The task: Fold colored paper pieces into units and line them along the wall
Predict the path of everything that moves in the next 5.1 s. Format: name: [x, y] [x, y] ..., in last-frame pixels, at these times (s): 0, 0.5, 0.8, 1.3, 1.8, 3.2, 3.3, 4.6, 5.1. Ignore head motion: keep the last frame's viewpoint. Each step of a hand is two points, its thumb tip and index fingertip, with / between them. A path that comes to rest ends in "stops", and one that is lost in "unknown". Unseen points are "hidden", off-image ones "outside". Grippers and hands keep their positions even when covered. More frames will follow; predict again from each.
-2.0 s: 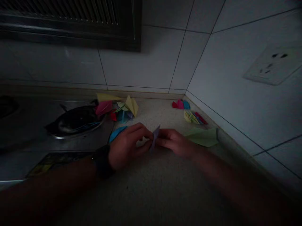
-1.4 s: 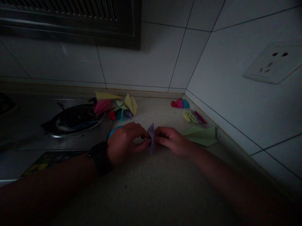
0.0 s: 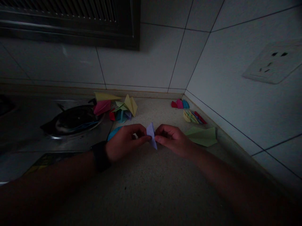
left hand: [150, 138]/[148, 138] [150, 136]/[148, 141] [150, 136]/[147, 141] [149, 133]/[147, 138] [148, 132]/[148, 137] [151, 140]/[149, 137] [151, 140]/[149, 136] [150, 138]/[148, 135] [150, 138]/[150, 132]

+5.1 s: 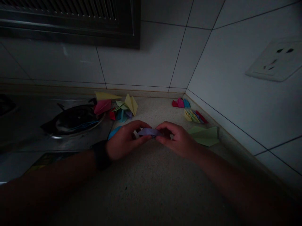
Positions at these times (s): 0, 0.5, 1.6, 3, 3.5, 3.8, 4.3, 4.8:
purple folded paper boat: [150, 132] [153, 133] [154, 135] stops
left hand: [151, 137]/[151, 131] [148, 132]/[151, 132] [149, 136]/[150, 136] [149, 142]/[152, 141] [148, 139]/[151, 137] [144, 139]/[149, 139] [148, 141]/[152, 140] [149, 141]/[151, 141]
right hand: [157, 138]/[156, 133] [157, 139]/[157, 132] [158, 142]/[157, 133] [157, 142]/[155, 143] [160, 137]/[157, 138] [160, 137]/[158, 138] [157, 141]/[155, 141] [157, 141]/[155, 142]

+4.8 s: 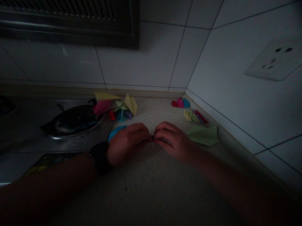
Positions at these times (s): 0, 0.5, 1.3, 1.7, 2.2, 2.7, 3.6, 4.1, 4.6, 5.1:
purple folded paper boat: [153, 137] [155, 131] [153, 128] [153, 127] [151, 128] [154, 114] [184, 116] stops
left hand: [149, 141]/[151, 141] [145, 133]/[148, 131] [144, 127]/[141, 140] [143, 126]/[143, 126] [140, 123]/[141, 125] [138, 122]/[136, 116] [142, 136]/[143, 138] [143, 137]/[144, 137] stops
right hand: [156, 141]/[155, 142] [163, 134]/[162, 133] [164, 131]/[163, 128] [165, 130]/[165, 130] [165, 133]/[162, 133] [165, 133]/[158, 124] [177, 126]/[184, 125] [177, 127]/[185, 124] [177, 127]/[185, 124] [180, 127]/[183, 123]

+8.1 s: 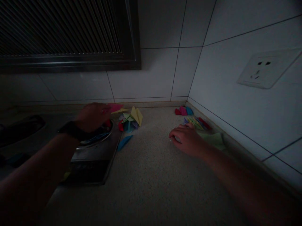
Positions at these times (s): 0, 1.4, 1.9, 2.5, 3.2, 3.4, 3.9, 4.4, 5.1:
pink paper airplane: hidden [164, 139] [164, 139] [165, 137] [163, 134] [163, 134] [166, 124] [156, 136] [154, 133]
right hand: [173, 138]/[171, 139] [167, 139]/[163, 139] [167, 138]/[167, 142] [171, 132]/[175, 139] [171, 131]/[177, 138] [171, 132]/[174, 138] [171, 131]/[169, 135] [168, 140]/[161, 132] [170, 140]/[162, 133]

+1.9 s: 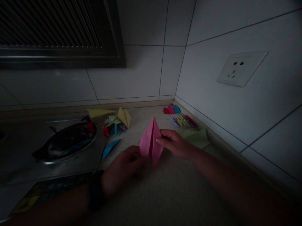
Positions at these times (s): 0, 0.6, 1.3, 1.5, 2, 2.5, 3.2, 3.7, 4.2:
pink paper airplane: [152, 141] [153, 139] [151, 136] [151, 136] [154, 125] [144, 139] [142, 136] [144, 139] [146, 135]
left hand: [148, 158]/[149, 157] [145, 153]/[147, 156] [136, 147]/[140, 150] [137, 148]/[138, 153] [137, 148]/[135, 141] [137, 144]/[147, 155] [143, 150]/[145, 154] [140, 147]/[143, 158] [139, 146]/[147, 156]
right hand: [155, 140]/[156, 144] [159, 133]/[164, 139] [160, 132]/[165, 138] [159, 133]/[163, 139] [159, 132]/[158, 136] [157, 141]/[149, 134] [159, 142]/[150, 134] [158, 143]/[151, 139] [157, 138]/[152, 135]

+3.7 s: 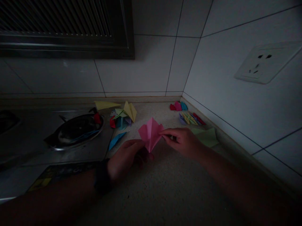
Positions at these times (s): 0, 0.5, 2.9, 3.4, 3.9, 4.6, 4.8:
pink paper airplane: [151, 134] [153, 130] [152, 151] [153, 161] [156, 147] [160, 127] [162, 126]
left hand: [147, 141]/[150, 152] [147, 140]/[154, 150] [147, 151]/[144, 153] [146, 151]/[146, 148] unknown
right hand: [165, 138]/[158, 134] [165, 134]/[159, 130] [187, 127]/[184, 122] [191, 128]/[186, 126] [185, 154]/[185, 141] [173, 133]/[169, 127] [176, 128]/[173, 124]

